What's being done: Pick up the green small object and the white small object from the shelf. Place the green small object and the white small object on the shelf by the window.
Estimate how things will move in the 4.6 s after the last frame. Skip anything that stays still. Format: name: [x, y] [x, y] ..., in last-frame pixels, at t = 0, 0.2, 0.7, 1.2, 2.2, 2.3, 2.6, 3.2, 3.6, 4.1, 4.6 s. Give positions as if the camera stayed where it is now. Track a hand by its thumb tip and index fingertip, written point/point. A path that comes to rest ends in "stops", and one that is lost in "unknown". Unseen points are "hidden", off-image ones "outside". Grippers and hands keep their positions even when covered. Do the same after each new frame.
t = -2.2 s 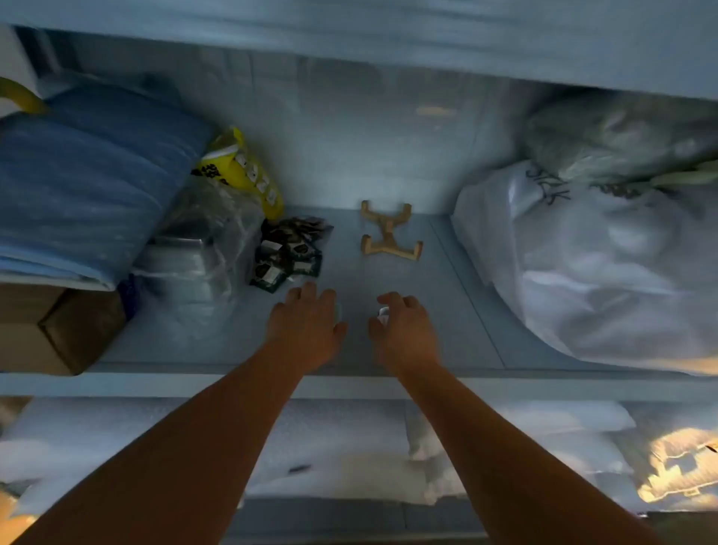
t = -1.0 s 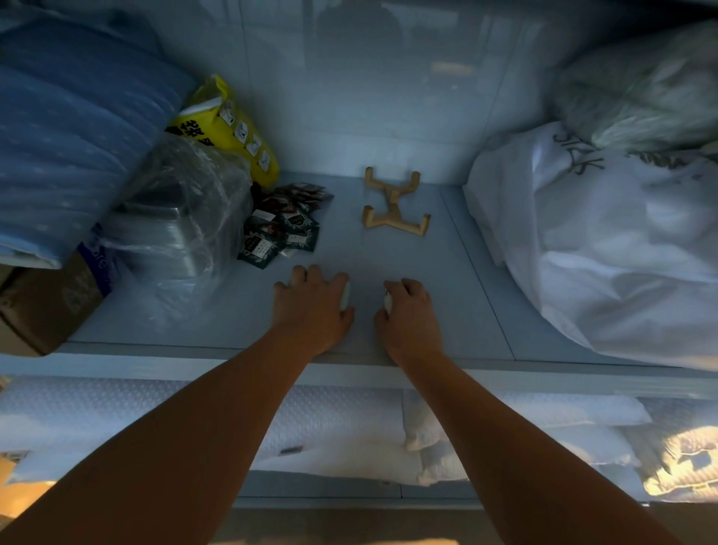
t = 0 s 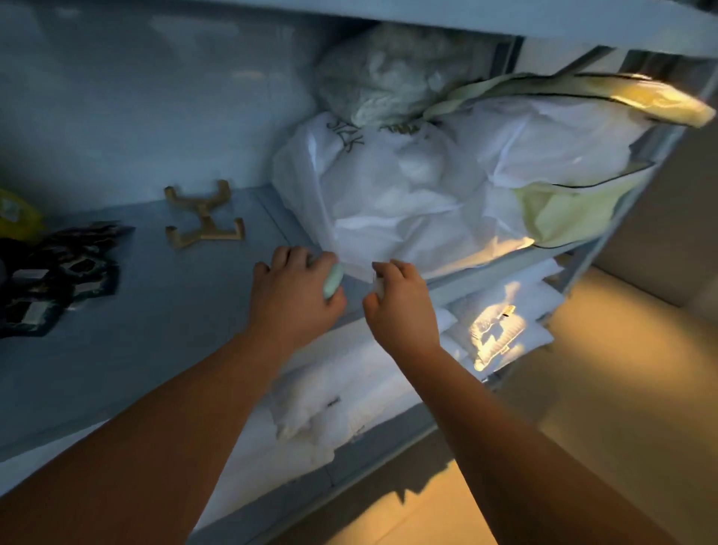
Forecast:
small mint-green toy camera: [331, 281] [386, 299] [649, 374] outside hidden hidden hidden hidden hidden hidden hidden
small white bottle: [379, 287] [432, 313] outside outside hidden hidden hidden hidden hidden hidden hidden
left hand: [334, 296]/[327, 269] [389, 314]/[383, 287] [659, 394]/[648, 354] outside unknown
right hand: [377, 293]/[378, 262] [429, 320]/[433, 287] [697, 427]/[712, 388] outside unknown

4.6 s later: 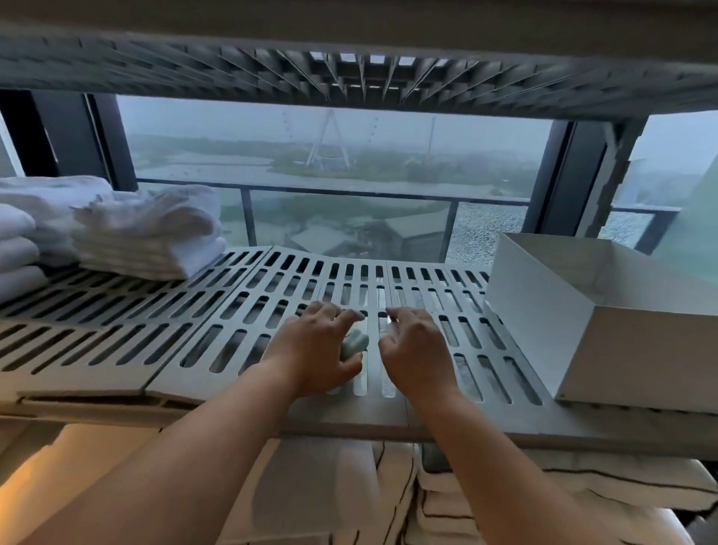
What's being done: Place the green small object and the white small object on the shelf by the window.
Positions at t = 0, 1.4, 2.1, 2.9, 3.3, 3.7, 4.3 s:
small white bottle: [392, 328] [396, 332] [409, 331] [404, 338] [409, 338] [418, 342] [423, 345]
left hand: [361, 352]/[358, 313] [359, 369]/[346, 306] [364, 334]/[347, 298] [351, 364]/[335, 327] [371, 356]/[353, 319] [430, 358]/[399, 317] [444, 367]/[427, 322]
right hand: [391, 335]/[390, 311] [392, 337]/[396, 314] [411, 332]/[400, 322] [394, 354]/[392, 344] [403, 345]/[411, 322] [451, 336]/[437, 315] [470, 342]/[456, 318]

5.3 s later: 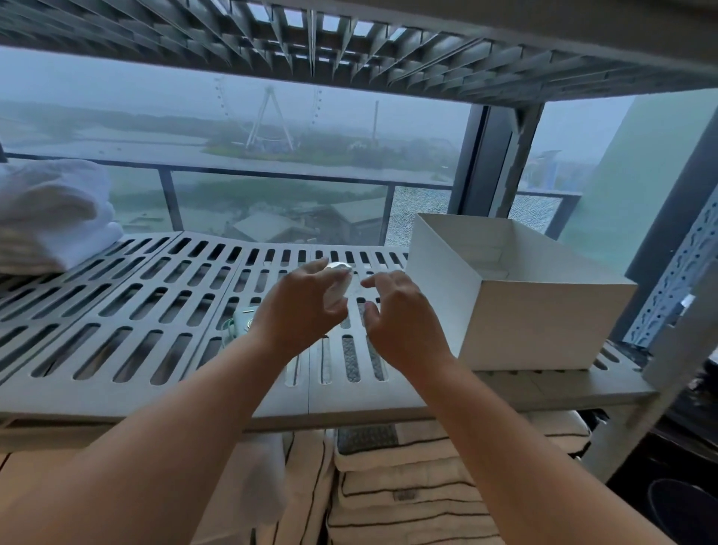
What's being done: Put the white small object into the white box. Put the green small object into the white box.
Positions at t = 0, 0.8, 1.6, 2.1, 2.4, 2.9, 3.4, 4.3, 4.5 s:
small white bottle: [337, 284] [417, 245] [506, 269] [493, 280] hidden hidden hidden hidden hidden
left hand: [340, 299]/[348, 271] [405, 247]/[409, 222] [498, 260]/[511, 255] [491, 281]/[494, 272] [477, 282]/[486, 279] [503, 246]/[497, 249] [444, 257]/[438, 242] [328, 331]/[307, 284] [306, 341]/[285, 291]
right hand: [373, 303]/[366, 283] [455, 255]/[443, 240] [567, 263]/[547, 271] [557, 252]/[537, 258] [554, 253]/[536, 260] [555, 253]/[535, 260] [511, 250]/[498, 257] [373, 270]/[373, 266] [352, 284]/[355, 275]

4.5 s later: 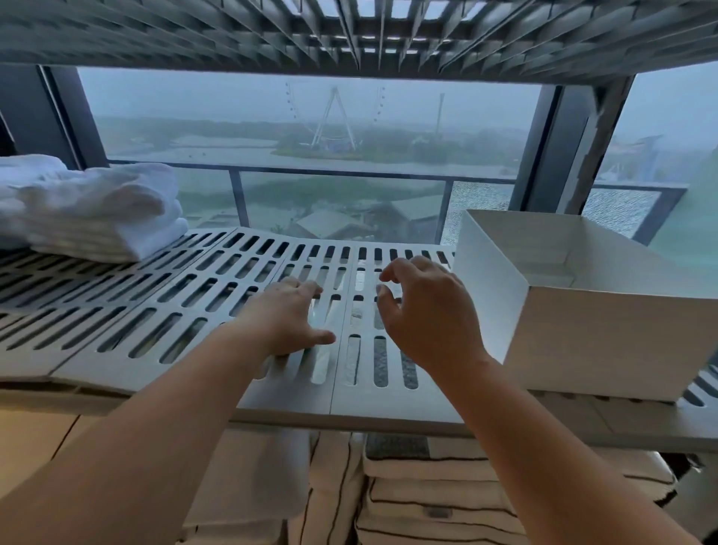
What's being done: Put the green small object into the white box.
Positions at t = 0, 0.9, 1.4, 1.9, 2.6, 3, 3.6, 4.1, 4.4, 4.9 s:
small mint-green toy camera: hidden [300, 324] [383, 285] [518, 232] [610, 247] [583, 280] [575, 291] [560, 284] stops
left hand: [336, 339]/[321, 288] [310, 353]/[312, 305] [398, 314]/[388, 256] [527, 256]/[496, 206] [596, 275]/[572, 235] [553, 297]/[549, 263] [541, 302]/[545, 287] [550, 273]/[569, 266] [541, 245]/[568, 246] [569, 258]/[568, 250]
right hand: [381, 284]/[386, 274] [363, 308]/[369, 295] [479, 288]/[484, 266] [588, 267]/[578, 290] [650, 272]/[641, 304] [653, 272]/[634, 303] [656, 271]/[629, 301] [655, 274]/[635, 304] [654, 274]/[635, 304] [642, 275]/[622, 292]

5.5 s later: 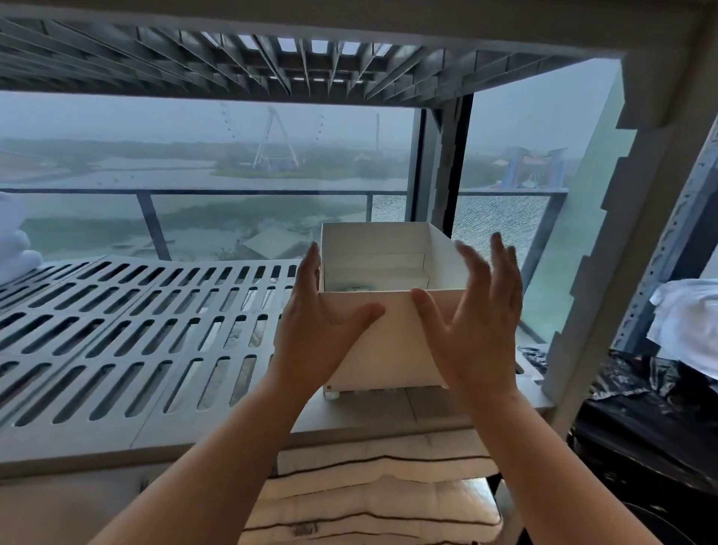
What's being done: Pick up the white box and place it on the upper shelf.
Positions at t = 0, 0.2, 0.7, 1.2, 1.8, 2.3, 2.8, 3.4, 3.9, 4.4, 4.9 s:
white open box: [396, 303] [408, 304] [405, 304] [396, 301] [352, 405] outside hidden hidden hidden hidden hidden
left hand: [382, 307]/[312, 239] [384, 309]/[321, 264] [384, 333]/[323, 292] [367, 343]/[301, 286] outside/[164, 369] unknown
right hand: [418, 284]/[459, 245] [431, 295]/[520, 256] [435, 318]/[480, 296] [431, 326]/[492, 293] [408, 518]/[549, 389] unknown

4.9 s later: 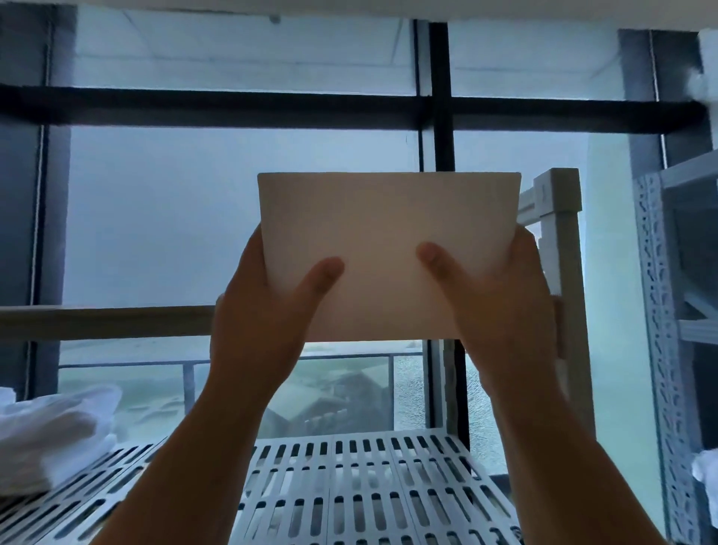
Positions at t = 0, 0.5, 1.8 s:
white open box: [387, 255] [403, 239] [402, 248]
left hand: [336, 253]/[289, 219] [362, 233]/[322, 216] [372, 262]/[333, 256]
right hand: [425, 237]/[491, 213] [434, 241]/[493, 217] [439, 272]/[468, 242]

